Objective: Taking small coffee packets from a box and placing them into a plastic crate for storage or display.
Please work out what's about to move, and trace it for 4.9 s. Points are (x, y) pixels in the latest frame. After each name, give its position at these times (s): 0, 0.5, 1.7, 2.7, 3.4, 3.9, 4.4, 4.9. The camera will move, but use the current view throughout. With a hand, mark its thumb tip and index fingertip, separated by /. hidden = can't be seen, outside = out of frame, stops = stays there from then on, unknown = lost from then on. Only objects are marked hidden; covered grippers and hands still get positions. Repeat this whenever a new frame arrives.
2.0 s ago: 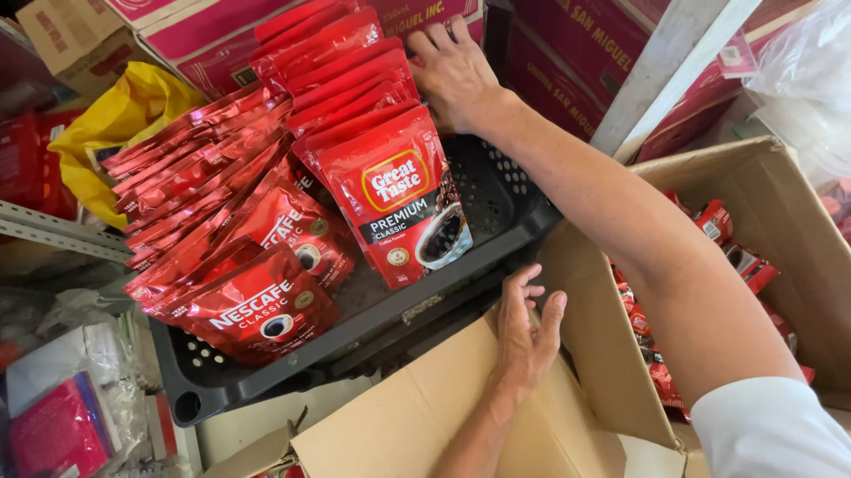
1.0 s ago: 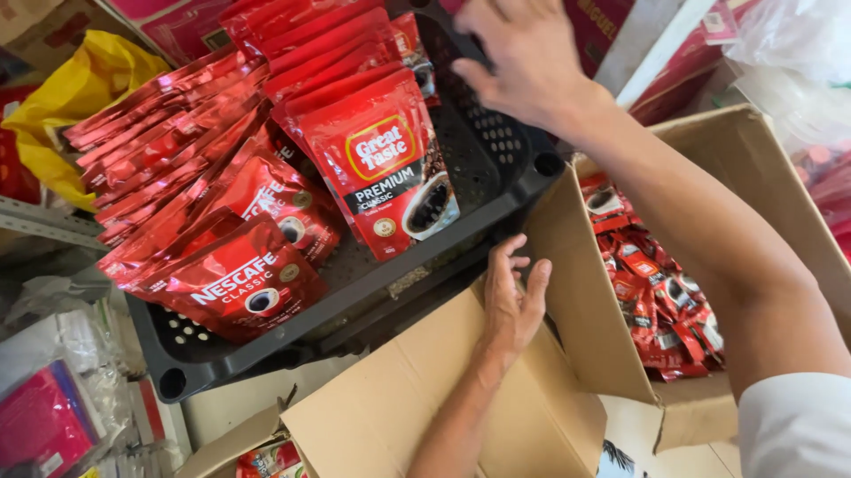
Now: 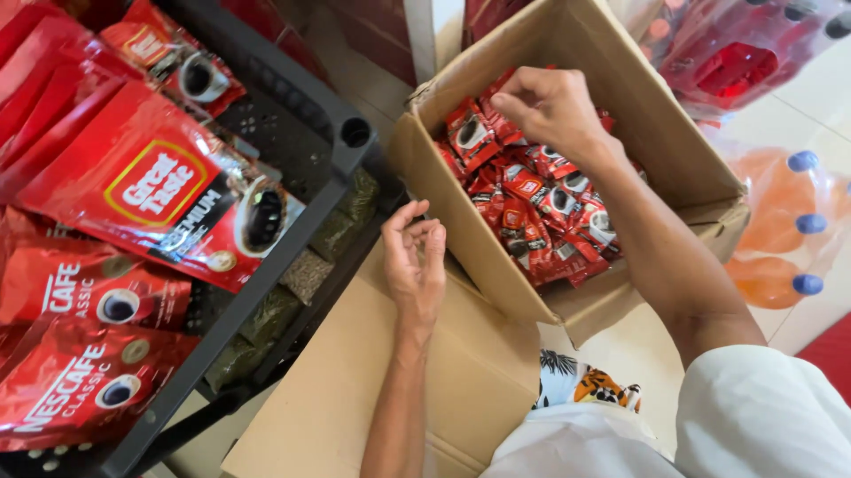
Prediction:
small red Great Taste coffee packet: (469, 135) (462, 129) (495, 94) (438, 212) (453, 193) (441, 192) (457, 189) (473, 133)
left hand: (440, 230)/(417, 205) (502, 228)/(500, 208) (496, 235)/(472, 198) (453, 223)/(427, 190) (466, 225)/(431, 194) (445, 217)/(414, 196) (463, 220)/(451, 218) (470, 222)/(440, 194)
right hand: (498, 96)/(503, 96) (477, 185)/(456, 166) (516, 68)/(511, 65) (466, 197)/(468, 171) (473, 200)/(461, 171) (455, 206)/(447, 168) (480, 180)/(486, 170) (505, 115)/(513, 114)

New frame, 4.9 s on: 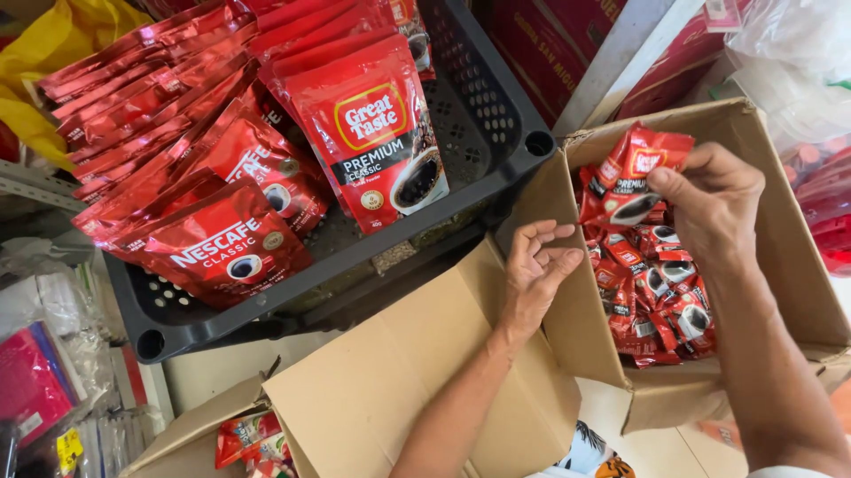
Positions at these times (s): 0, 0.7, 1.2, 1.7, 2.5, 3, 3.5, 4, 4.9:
small red Great Taste coffee packet: (638, 177) (542, 76) (424, 49) (399, 4) hidden hidden (415, 49) stops
small red Great Taste coffee packet: hidden hidden hidden hidden hidden hidden hidden (673, 220) (622, 265)
left hand: (577, 257)/(555, 225) (512, 213)/(493, 178) (475, 154)/(467, 118) (482, 157)/(469, 124) (485, 158)/(472, 126) (488, 162)/(474, 129) (479, 157)/(470, 128) (606, 222)/(601, 187) (611, 242)/(601, 194)
right hand: (657, 174)/(664, 176) (564, 67)/(586, 39) (440, 25)/outside (432, 81)/(396, 16) (416, 67)/outside (407, 48)/outside unknown

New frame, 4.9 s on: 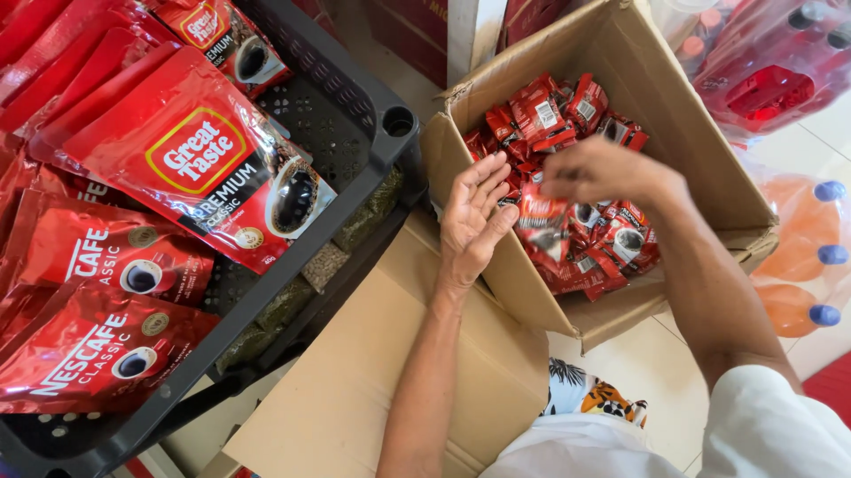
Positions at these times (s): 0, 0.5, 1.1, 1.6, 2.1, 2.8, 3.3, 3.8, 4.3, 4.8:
small red Great Taste coffee packet: (543, 222) (535, 203) (518, 217) (508, 223) (507, 224) (517, 213) (514, 214) (518, 220) (528, 188) (504, 193)
left hand: (514, 211)/(492, 159) (570, 233)/(527, 164) (507, 203)/(511, 170) (506, 205)/(500, 175) (498, 201)/(503, 176) (516, 202)/(503, 176) (511, 197)/(488, 163) (530, 205)/(496, 165) (553, 218)/(493, 163) (541, 218)/(491, 166)
right hand: (550, 201)/(550, 197) (549, 173)/(552, 177) (532, 177)/(518, 156) (522, 225)/(506, 168) (524, 199)/(512, 168) (544, 185)/(516, 164) (544, 174)/(522, 156) (537, 187)/(537, 187) (556, 146)/(555, 146) (541, 186)/(524, 167)

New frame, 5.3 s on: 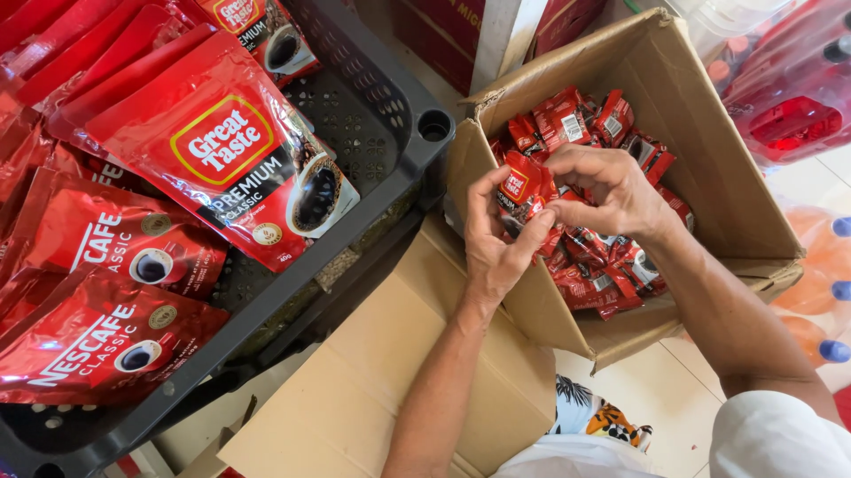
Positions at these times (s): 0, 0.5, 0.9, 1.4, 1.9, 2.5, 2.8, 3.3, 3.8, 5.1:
small red Great Taste coffee packet: (525, 198) (516, 207) (510, 206) (524, 203) (527, 203) (528, 204) (520, 204) (521, 203) (523, 203) (515, 203)
left hand: (546, 214)/(508, 167) (523, 204)/(497, 166) (492, 190)/(499, 166) (497, 191)/(510, 183) (499, 188)/(514, 182) (497, 186)/(514, 182) (489, 186)/(509, 177) (489, 187)/(508, 177) (494, 186)/(512, 181) (483, 189)/(501, 178)
right hand: (552, 210)/(544, 177) (537, 242)/(527, 182) (540, 201)/(530, 176) (563, 170)/(563, 156) (549, 174)/(545, 154) (549, 170)/(540, 167) (545, 183)/(529, 167) (545, 185)/(532, 175) (543, 184)/(540, 181) (548, 194)/(520, 184)

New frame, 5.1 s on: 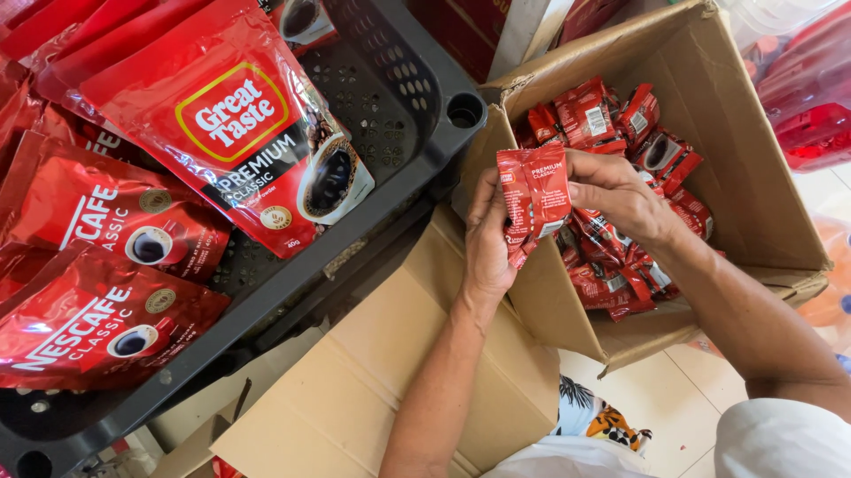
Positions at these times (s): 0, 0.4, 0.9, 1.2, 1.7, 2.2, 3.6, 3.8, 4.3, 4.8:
small red Great Taste coffee packet: (533, 198) (534, 197) (530, 195) (529, 195) (543, 200) (534, 196) (501, 191) stops
left hand: (501, 181)/(520, 171) (502, 181)/(523, 175) (498, 180)/(518, 170) (495, 181)/(516, 170) (515, 186)/(532, 170) (501, 185)/(525, 170) (472, 181)/(487, 167) (468, 180)/(479, 163) (468, 181)/(479, 165) (468, 179)/(490, 174)
right hand: (569, 190)/(539, 178) (554, 187)/(541, 176) (562, 186)/(533, 167) (559, 189)/(530, 167) (556, 195)/(530, 178) (558, 198)/(530, 186) (547, 199)/(543, 180) (546, 207)/(541, 175) (540, 217)/(533, 195) (537, 219)/(532, 199)

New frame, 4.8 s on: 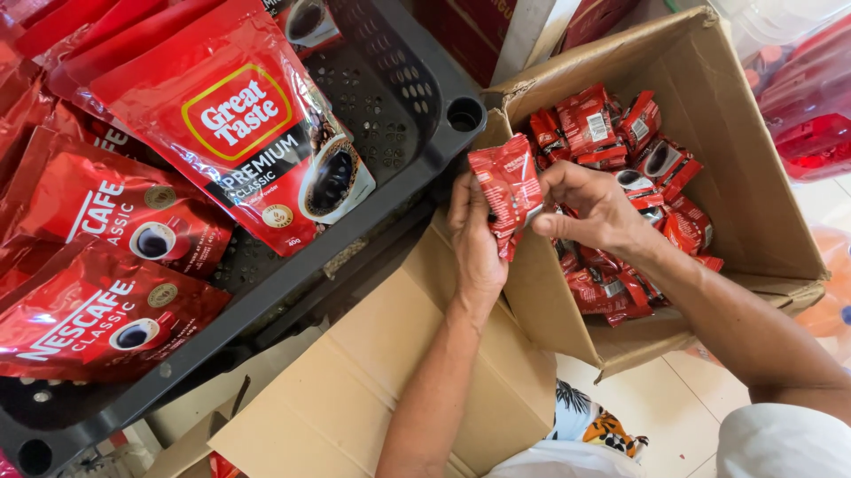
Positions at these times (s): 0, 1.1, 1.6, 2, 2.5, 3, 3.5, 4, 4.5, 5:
small red Great Taste coffee packet: (507, 191) (532, 180) (548, 164) (560, 165) (581, 150) outside (342, 18) (326, 21) (328, 4) outside
left hand: (473, 182)/(494, 176) (541, 202)/(500, 151) (537, 199)/(507, 165) (528, 197)/(515, 195) (498, 181)/(505, 180) (503, 187)/(510, 181) (517, 191)/(524, 187) (527, 190)/(529, 185) stops
right hand: (540, 222)/(536, 202) (571, 165)/(574, 141) (593, 145)/(602, 123) (596, 140)/(599, 129) (631, 128)/(641, 117) outside outside (342, 2)/outside (362, 59)/outside (368, 59)/(341, 14)

